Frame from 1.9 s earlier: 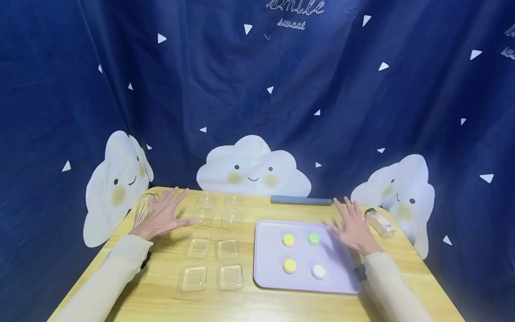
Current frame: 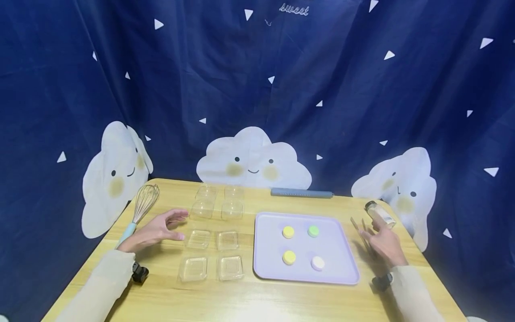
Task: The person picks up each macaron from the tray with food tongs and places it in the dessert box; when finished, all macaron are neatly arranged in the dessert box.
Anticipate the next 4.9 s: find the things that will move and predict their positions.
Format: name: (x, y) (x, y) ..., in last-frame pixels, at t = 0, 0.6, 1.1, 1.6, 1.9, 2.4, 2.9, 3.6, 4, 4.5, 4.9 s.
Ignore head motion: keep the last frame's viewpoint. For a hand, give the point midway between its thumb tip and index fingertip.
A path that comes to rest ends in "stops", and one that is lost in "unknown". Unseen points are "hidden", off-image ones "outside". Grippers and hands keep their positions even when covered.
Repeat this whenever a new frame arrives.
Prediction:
metal food tongs: (360, 232) (360, 232) (361, 229) (360, 229) (360, 229) (358, 214) (335, 204) (305, 219) (298, 229) (299, 232) (299, 235)
left hand: (182, 224) (189, 231) (193, 232) stops
right hand: (364, 224) (362, 235) (363, 243) (364, 240) (364, 240) (363, 219) (339, 208) (308, 224) (303, 235) (303, 239) (303, 242)

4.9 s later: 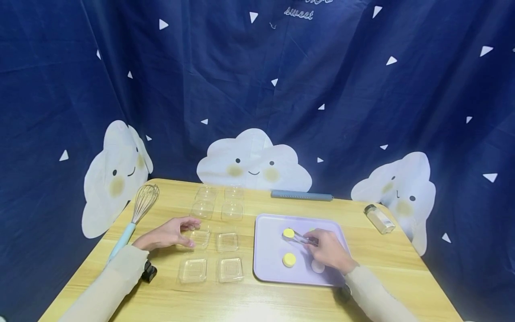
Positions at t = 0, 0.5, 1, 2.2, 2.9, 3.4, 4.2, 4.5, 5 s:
metal food tongs: (300, 237) (300, 237) (305, 221) (278, 172) (231, 187) (212, 221) (210, 232) stops
yellow macaron: (288, 233) (289, 234) (293, 213) (265, 164) (215, 183) (199, 222) (198, 234) stops
right hand: (304, 244) (304, 244) (307, 225) (279, 174) (232, 191) (215, 223) (214, 234) stops

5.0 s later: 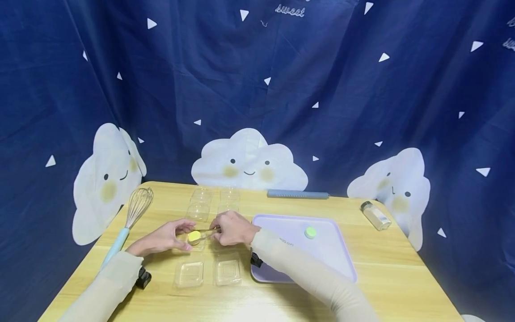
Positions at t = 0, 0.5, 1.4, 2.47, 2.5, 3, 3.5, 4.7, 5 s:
metal food tongs: (205, 233) (210, 229) (265, 191) (325, 214) (325, 216) (324, 228) (323, 236) (328, 211) (322, 197)
green macaron: (310, 233) (310, 233) (310, 233) (310, 233) (310, 233) (310, 233) (310, 231) (315, 204) (307, 189)
left hand: (191, 236) (188, 232) (209, 208) (220, 239) stops
right hand: (210, 235) (214, 229) (267, 195) (330, 219) (330, 220) (331, 233) (328, 241) (332, 215) (325, 200)

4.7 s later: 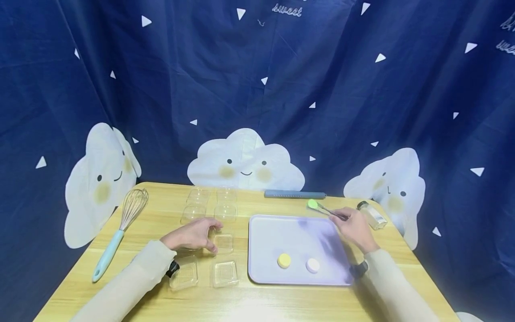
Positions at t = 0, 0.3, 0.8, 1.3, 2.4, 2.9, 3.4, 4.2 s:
metal food tongs: (325, 211) (320, 197) (289, 177) (246, 203) (234, 235) (234, 234) (237, 229) (271, 200)
green macaron: (312, 204) (305, 189) (274, 171) (230, 202) (222, 239) stops
left hand: (218, 241) (218, 241) (219, 241) (218, 241) (219, 241) (218, 242) (219, 240) (198, 213)
right hand: (329, 215) (322, 200) (291, 181) (250, 206) (239, 238) (240, 237) (243, 230) (273, 203)

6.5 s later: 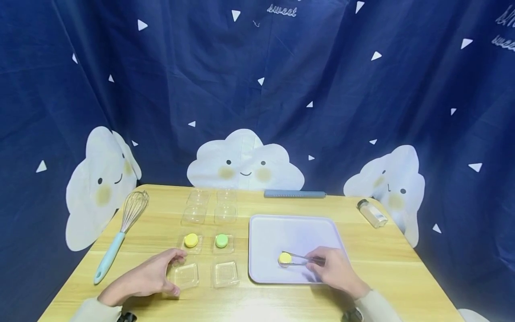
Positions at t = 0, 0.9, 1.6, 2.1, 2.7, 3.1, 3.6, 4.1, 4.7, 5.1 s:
metal food tongs: (300, 259) (299, 260) (303, 246) (306, 214) (283, 192) (246, 202) (206, 236) (199, 261) (198, 267) (198, 268)
yellow macaron: (285, 259) (284, 257) (288, 241) (288, 209) (265, 186) (227, 197) (187, 238) (183, 265) (184, 273) (185, 274)
right hand: (306, 265) (304, 265) (307, 251) (309, 220) (286, 197) (250, 205) (211, 238) (204, 262) (202, 269) (203, 269)

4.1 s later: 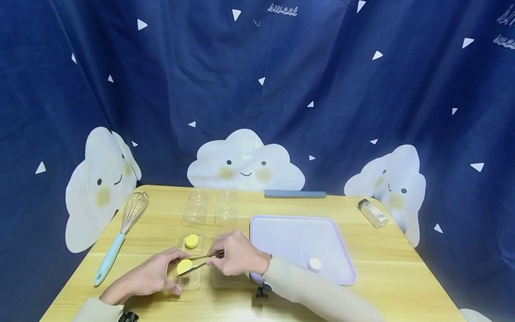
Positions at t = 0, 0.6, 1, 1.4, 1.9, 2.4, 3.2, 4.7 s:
metal food tongs: (200, 262) (199, 269) (199, 269) (200, 269) (201, 266) (207, 261) (267, 207) (338, 253)
yellow macaron: (184, 267) (185, 275) (187, 275) (187, 275) (187, 275) (187, 277) (187, 277) hidden
left hand: (186, 276) (185, 277) (185, 277) (184, 276) (185, 276) (181, 264) (204, 216) (222, 267)
right hand: (206, 263) (203, 270) (204, 270) (205, 269) (206, 266) (212, 260) (269, 209) (344, 256)

